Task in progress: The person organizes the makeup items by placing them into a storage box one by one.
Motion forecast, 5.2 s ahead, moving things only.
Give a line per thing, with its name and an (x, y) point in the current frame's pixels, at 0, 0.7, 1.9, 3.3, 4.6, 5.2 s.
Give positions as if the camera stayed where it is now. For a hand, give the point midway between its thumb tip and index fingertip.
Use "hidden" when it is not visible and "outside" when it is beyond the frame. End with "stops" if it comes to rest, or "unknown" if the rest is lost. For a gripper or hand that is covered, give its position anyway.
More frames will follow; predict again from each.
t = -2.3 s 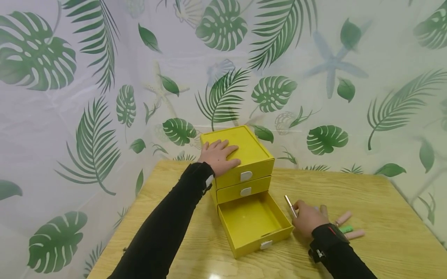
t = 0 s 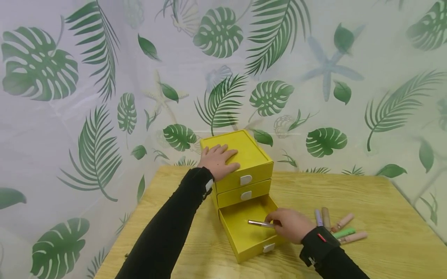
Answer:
purple makeup tube: (319, 218) (319, 218) (319, 218) hidden (304, 226) (295, 209)
right hand: (273, 218) (277, 222) (275, 215) (310, 210) (301, 219) (292, 203)

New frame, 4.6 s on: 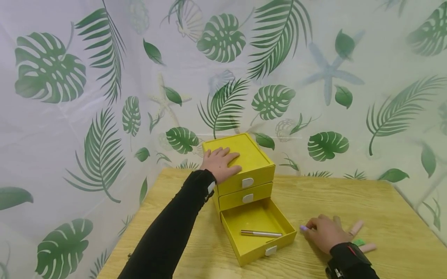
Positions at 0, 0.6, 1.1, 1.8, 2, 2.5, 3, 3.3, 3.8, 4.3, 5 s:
purple makeup tube: (306, 229) (296, 212) (280, 209) (264, 225) (264, 225) (263, 226) (275, 220) stops
pink lip gloss tube: (367, 248) (367, 248) (367, 248) (367, 248) (367, 248) (367, 248) (367, 248) (367, 248) (367, 248) (338, 226) (319, 212)
right hand: (303, 222) (293, 206) (279, 203) (265, 217) (264, 218) (267, 218) (293, 196) (306, 192) (297, 196) (306, 194) (322, 205)

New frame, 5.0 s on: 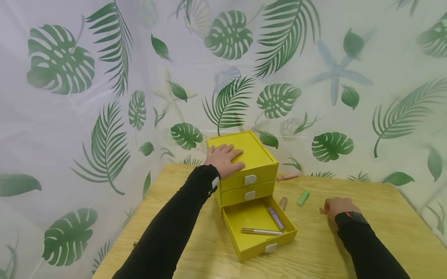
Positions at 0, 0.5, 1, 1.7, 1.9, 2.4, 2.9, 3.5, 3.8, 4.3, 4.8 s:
pink lip gloss tube: (323, 211) (315, 201) (303, 201) (272, 209) (265, 214) (254, 223) (257, 224) (263, 233) stops
brown makeup tube: (283, 204) (283, 204) (283, 204) (283, 204) (283, 204) (283, 204) (283, 204) (283, 204) (285, 207) (288, 210) (283, 193)
right hand: (324, 205) (314, 199) (304, 191) (268, 195) (259, 203) (257, 215) (265, 206) (285, 198) (283, 202) (287, 206) (283, 192)

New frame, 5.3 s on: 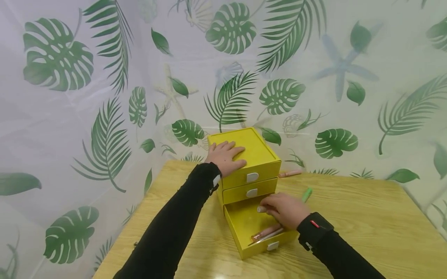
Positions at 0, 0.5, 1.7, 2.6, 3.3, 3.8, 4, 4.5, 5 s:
brown makeup tube: (265, 209) (264, 222) stops
green makeup tube: (307, 195) (307, 195) (307, 195) (308, 193) (304, 205) (277, 201) (263, 213) (259, 222) (262, 219)
right hand: (265, 205) (266, 215) (305, 190) (306, 197) (302, 198) (279, 196) (266, 205) (261, 213) (276, 194)

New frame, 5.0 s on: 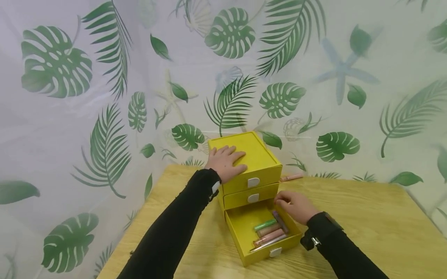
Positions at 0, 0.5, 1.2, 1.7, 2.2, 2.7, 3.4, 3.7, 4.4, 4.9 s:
pink lip gloss tube: (292, 177) (292, 177) (289, 181) (291, 193) (286, 194) (256, 215) (251, 222) (253, 213) stops
yellow storage box drawer: (263, 233) (263, 233) (263, 233) (263, 233) (263, 233) (263, 233) (263, 233) (263, 233) (261, 230) (257, 225)
right hand: (277, 198) (288, 185) (292, 180) (291, 190) (288, 193) (261, 211) (259, 214) (272, 215) (268, 239) (265, 228)

